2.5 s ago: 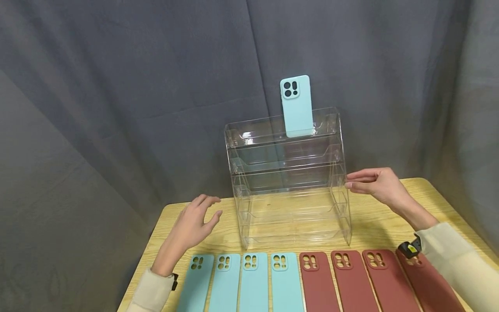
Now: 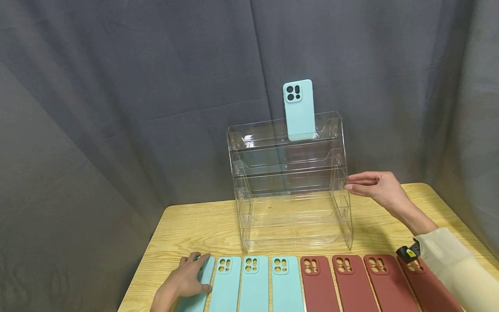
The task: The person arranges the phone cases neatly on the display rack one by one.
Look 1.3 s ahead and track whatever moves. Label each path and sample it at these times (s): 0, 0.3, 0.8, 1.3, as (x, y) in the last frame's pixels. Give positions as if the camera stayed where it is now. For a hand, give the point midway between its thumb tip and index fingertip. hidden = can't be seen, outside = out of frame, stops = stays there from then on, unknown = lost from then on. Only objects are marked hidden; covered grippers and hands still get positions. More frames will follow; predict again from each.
light blue phone case: (196, 287) (196, 286) (196, 268) (201, 226)
left hand: (215, 264) (215, 263) (211, 244) (214, 205)

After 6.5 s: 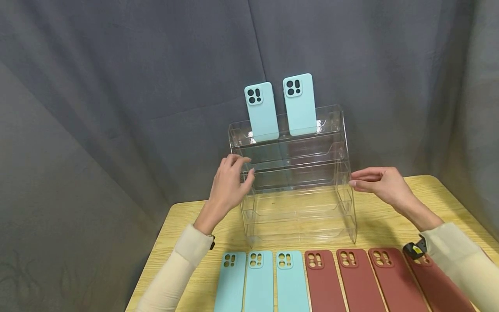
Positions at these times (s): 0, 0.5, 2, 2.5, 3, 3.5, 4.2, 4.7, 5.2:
light blue phone case: (231, 283) (231, 283) (230, 282) (228, 282) (227, 283) (226, 284) (225, 276) (234, 252) (250, 225)
left hand: (253, 164) (247, 204) (246, 257) (242, 259) (240, 265) (241, 264) (242, 253) (249, 230) (262, 205)

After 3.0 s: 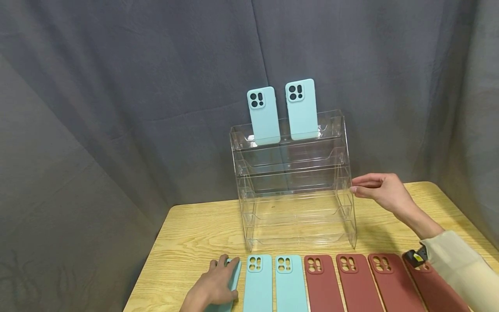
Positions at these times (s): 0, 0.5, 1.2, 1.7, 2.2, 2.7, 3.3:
light blue phone case: (226, 287) (226, 287) (225, 280) (234, 256) (252, 229) (277, 195) (294, 153)
left hand: (240, 268) (240, 268) (241, 256) (249, 233) (263, 208) (289, 177) (302, 138)

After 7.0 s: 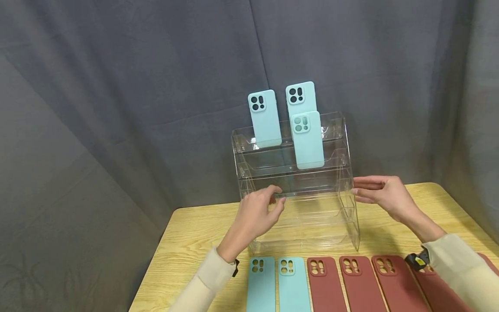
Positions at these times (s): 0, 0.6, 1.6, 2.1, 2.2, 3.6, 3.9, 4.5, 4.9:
light blue phone case: (261, 287) (261, 287) (261, 287) (260, 288) (260, 288) (261, 268) (264, 248) (270, 186) (270, 157)
left hand: (283, 193) (274, 231) (274, 262) (274, 264) (273, 265) (275, 241) (277, 223) (279, 166) (280, 140)

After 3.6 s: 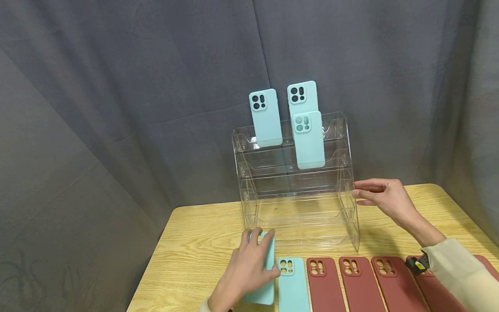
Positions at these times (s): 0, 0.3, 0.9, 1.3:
light blue phone case: (260, 268) (264, 248) (271, 186) (271, 156)
left hand: (274, 241) (277, 223) (280, 166) (281, 139)

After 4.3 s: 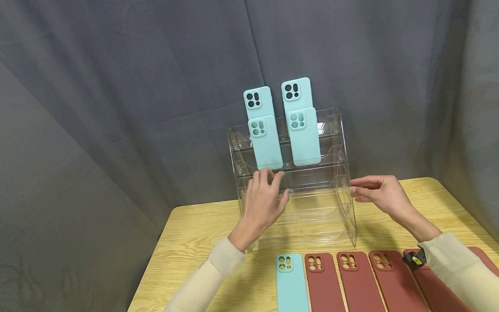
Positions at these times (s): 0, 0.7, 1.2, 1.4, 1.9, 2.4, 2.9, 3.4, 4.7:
light blue phone case: (292, 284) (292, 284) (292, 284) (292, 285) (291, 285) (287, 287) (287, 287) (288, 280) (268, 167)
left hand: (285, 178) (292, 234) (298, 255) (299, 257) (299, 261) (300, 267) (299, 269) (300, 256) (276, 149)

